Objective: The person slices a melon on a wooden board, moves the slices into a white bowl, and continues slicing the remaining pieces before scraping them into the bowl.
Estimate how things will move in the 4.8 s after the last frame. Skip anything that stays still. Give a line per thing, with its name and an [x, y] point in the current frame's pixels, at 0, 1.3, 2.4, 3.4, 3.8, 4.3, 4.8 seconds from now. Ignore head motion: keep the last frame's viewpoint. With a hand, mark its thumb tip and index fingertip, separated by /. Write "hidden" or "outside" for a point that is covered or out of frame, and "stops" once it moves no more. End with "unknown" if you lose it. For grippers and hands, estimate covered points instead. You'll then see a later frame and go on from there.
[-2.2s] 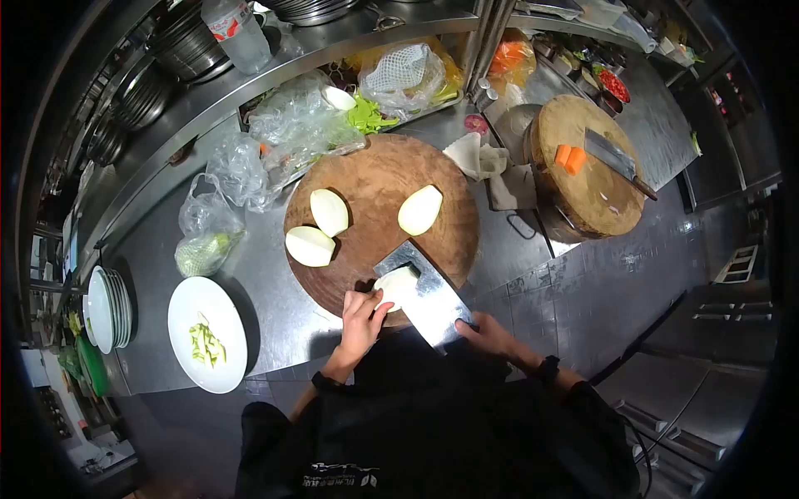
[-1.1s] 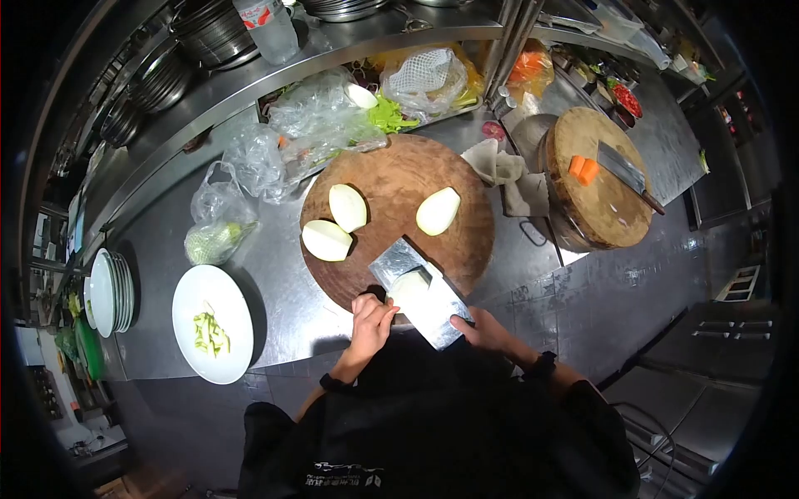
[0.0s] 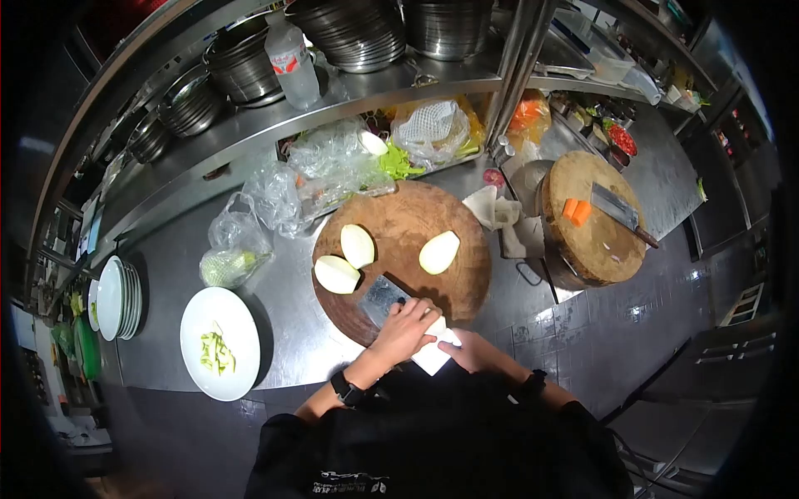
steel cleaver: [402, 322] [492, 295] [477, 313] [467, 314] [463, 319] [453, 320] [446, 325]
pale green melon quarter: [431, 324] [386, 232] [385, 240] stops
pale green melon quarter: [357, 246] [357, 246] [432, 309] [435, 302] [435, 301] [431, 300] [428, 302]
left hand: [434, 338]/[437, 307] [381, 240]/[370, 222] [430, 317]/[420, 298] [431, 312]/[423, 299] [430, 313]/[420, 302] [427, 312]/[412, 305] [426, 314]/[409, 306]
right hand: [440, 345]/[445, 342] [509, 327]/[513, 333] [496, 343]/[498, 350] [486, 347]/[483, 349] [483, 353]/[481, 357] [475, 349]/[474, 351] [466, 350]/[466, 357]

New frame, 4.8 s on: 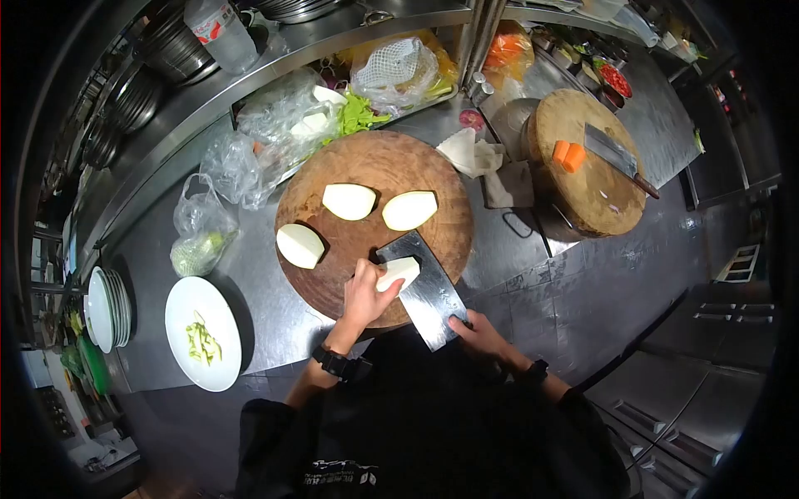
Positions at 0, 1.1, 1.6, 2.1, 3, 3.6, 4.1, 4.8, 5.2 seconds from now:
steel cleaver: [426, 292] [418, 300] [413, 294] [403, 291] [394, 293] [385, 298] [403, 297] [457, 253] [458, 261]
pale green melon quarter: [398, 273] [390, 284] [387, 281] [386, 282] [390, 281] [393, 272] [365, 230] [379, 239] [374, 225]
white melon core: hidden hidden hidden hidden [383, 283] [401, 283] [365, 218] [285, 144] [285, 144]
left hand: [401, 282]/[381, 275] [381, 303]/[373, 293] [374, 298]/[370, 293] [370, 299]/[366, 295] [371, 304]/[365, 304] [395, 311]/[404, 280] [368, 253]/[357, 212] [378, 253]/[366, 239] [306, 271]/[317, 235]
right hand: [449, 320]/[451, 326] [448, 326]/[447, 331] [441, 320]/[443, 326] [432, 315]/[432, 323] [419, 318]/[425, 313] [417, 322]/[424, 314] [435, 317]/[440, 319] [479, 294]/[486, 297] [481, 303]/[489, 306]

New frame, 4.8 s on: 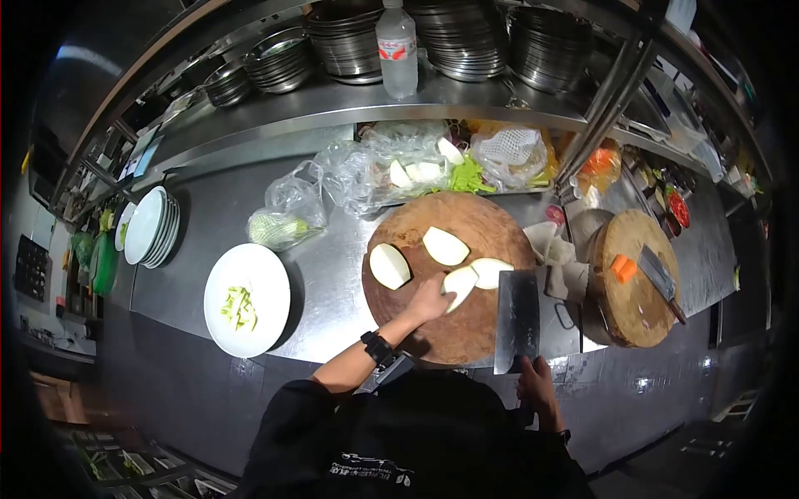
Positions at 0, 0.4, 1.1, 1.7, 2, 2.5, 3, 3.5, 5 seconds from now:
steel cleaver: [517, 321] [516, 327] [490, 345] [488, 346] [482, 346] [486, 346] [488, 347] [486, 342] [468, 346]
pale green melon quarter: [390, 266] [395, 273] [443, 329] stops
left hand: [457, 298]/[448, 283] [386, 289]/[408, 263] [444, 338]/[440, 316] [445, 332]/[440, 315] [444, 335]/[440, 318] [445, 337]/[440, 319] [448, 336]/[443, 319] [446, 335]/[443, 319] [445, 333]/[431, 320]
right hand: [522, 359]/[526, 364] [523, 366]/[527, 372] [504, 379]/[501, 382] [502, 379]/[505, 388] [495, 380]/[499, 385] [497, 380]/[494, 374] [500, 381]/[497, 385] [497, 382]/[496, 382] [478, 381]/[479, 381]

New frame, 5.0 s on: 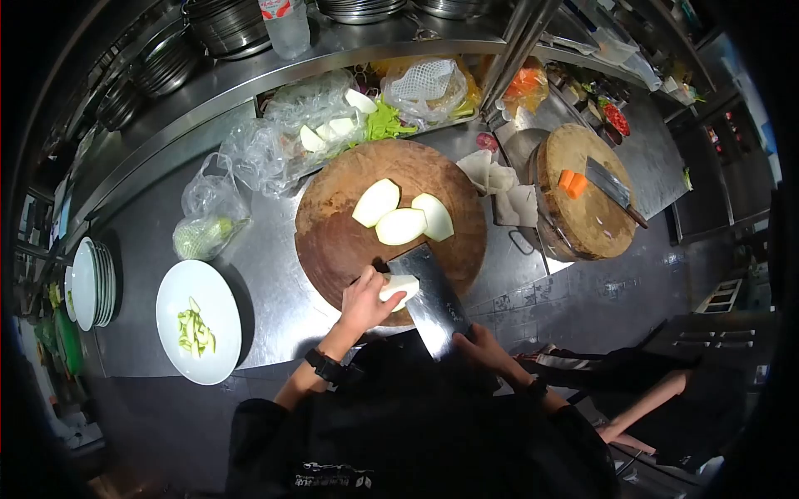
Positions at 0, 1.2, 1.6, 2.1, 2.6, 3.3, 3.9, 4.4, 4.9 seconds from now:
steel cleaver: [431, 301] [432, 293] [426, 295] [420, 298] [415, 297] [404, 293] [385, 306] [462, 264] [475, 268]
pale green melon quarter: [399, 291] [403, 282] [402, 281] [400, 284] [400, 285] [399, 285] [410, 274] [403, 279] [410, 285]
white melon core: hidden hidden hidden hidden hidden [392, 286] [391, 290] [322, 151] [309, 158]
left hand: [402, 294]/[384, 284] [394, 298]/[385, 283] [392, 298]/[385, 286] [388, 300]/[383, 292] [387, 301]/[381, 296] [383, 302]/[375, 298] [394, 310]/[393, 274] [319, 176]/[291, 158] [410, 295]/[396, 276]
right hand: [454, 334]/[454, 333] [462, 320]/[468, 325] [456, 322]/[462, 332] [449, 322]/[453, 330] [443, 323]/[445, 328] [430, 322]/[432, 316] [421, 331]/[433, 328] [487, 308]/[486, 311] [493, 308]/[494, 312]

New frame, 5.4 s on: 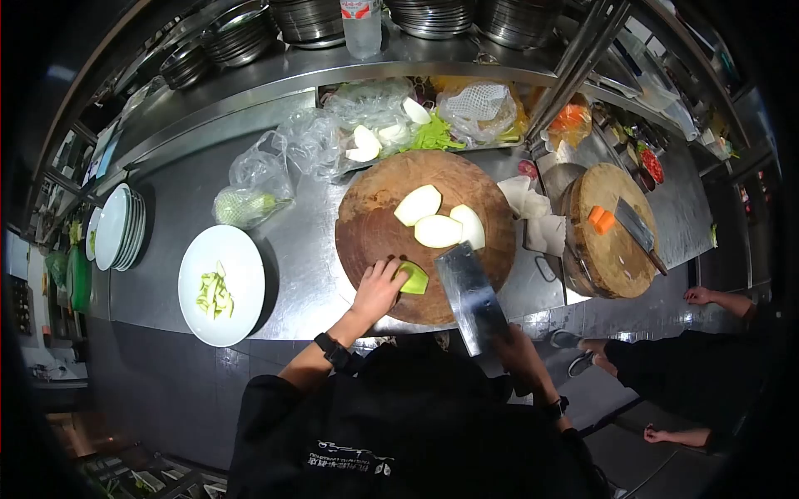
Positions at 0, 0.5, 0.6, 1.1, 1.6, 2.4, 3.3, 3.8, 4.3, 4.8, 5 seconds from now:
steel cleaver: [472, 299] [464, 296] [463, 295] [458, 293] [453, 289] [453, 296] stops
left hand: [395, 288]/[404, 272] [407, 302]/[405, 275] [405, 300]/[406, 275] [402, 301]/[410, 269] [412, 295]/[405, 262] [417, 291]/[422, 276] [399, 305]/[415, 273] [405, 292]/[407, 264] [408, 293]/[408, 264] [421, 301]/[421, 273] [424, 300]/[427, 275]
right hand: [494, 337]/[498, 336] [491, 341]/[498, 336] [490, 343]/[496, 337] [486, 342]/[490, 333] [489, 340]/[490, 331] [488, 352]/[489, 344] stops

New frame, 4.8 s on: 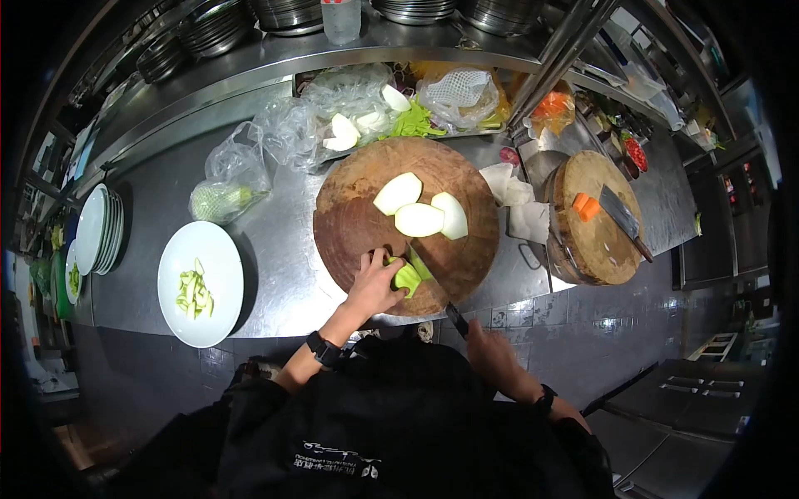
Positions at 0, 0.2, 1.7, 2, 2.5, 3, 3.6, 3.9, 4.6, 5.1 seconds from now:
steel cleaver: [434, 287] [439, 288] [437, 286] [436, 285] [422, 281] [422, 280] [429, 271] [435, 266] [413, 278] [409, 276]
left hand: [404, 292]/[403, 263] [407, 291]/[409, 265] [401, 271]/[408, 258] [402, 270]/[404, 260] [396, 271]/[399, 264] [391, 270]/[398, 264] stops
right hand: [472, 341]/[475, 333] [472, 341]/[475, 334] [465, 341]/[471, 332] [466, 340]/[473, 331] [449, 333]/[456, 326] [453, 333]/[461, 326] [456, 328]/[464, 321] [459, 328]/[469, 322] [437, 331]/[444, 327] [437, 328]/[442, 322]

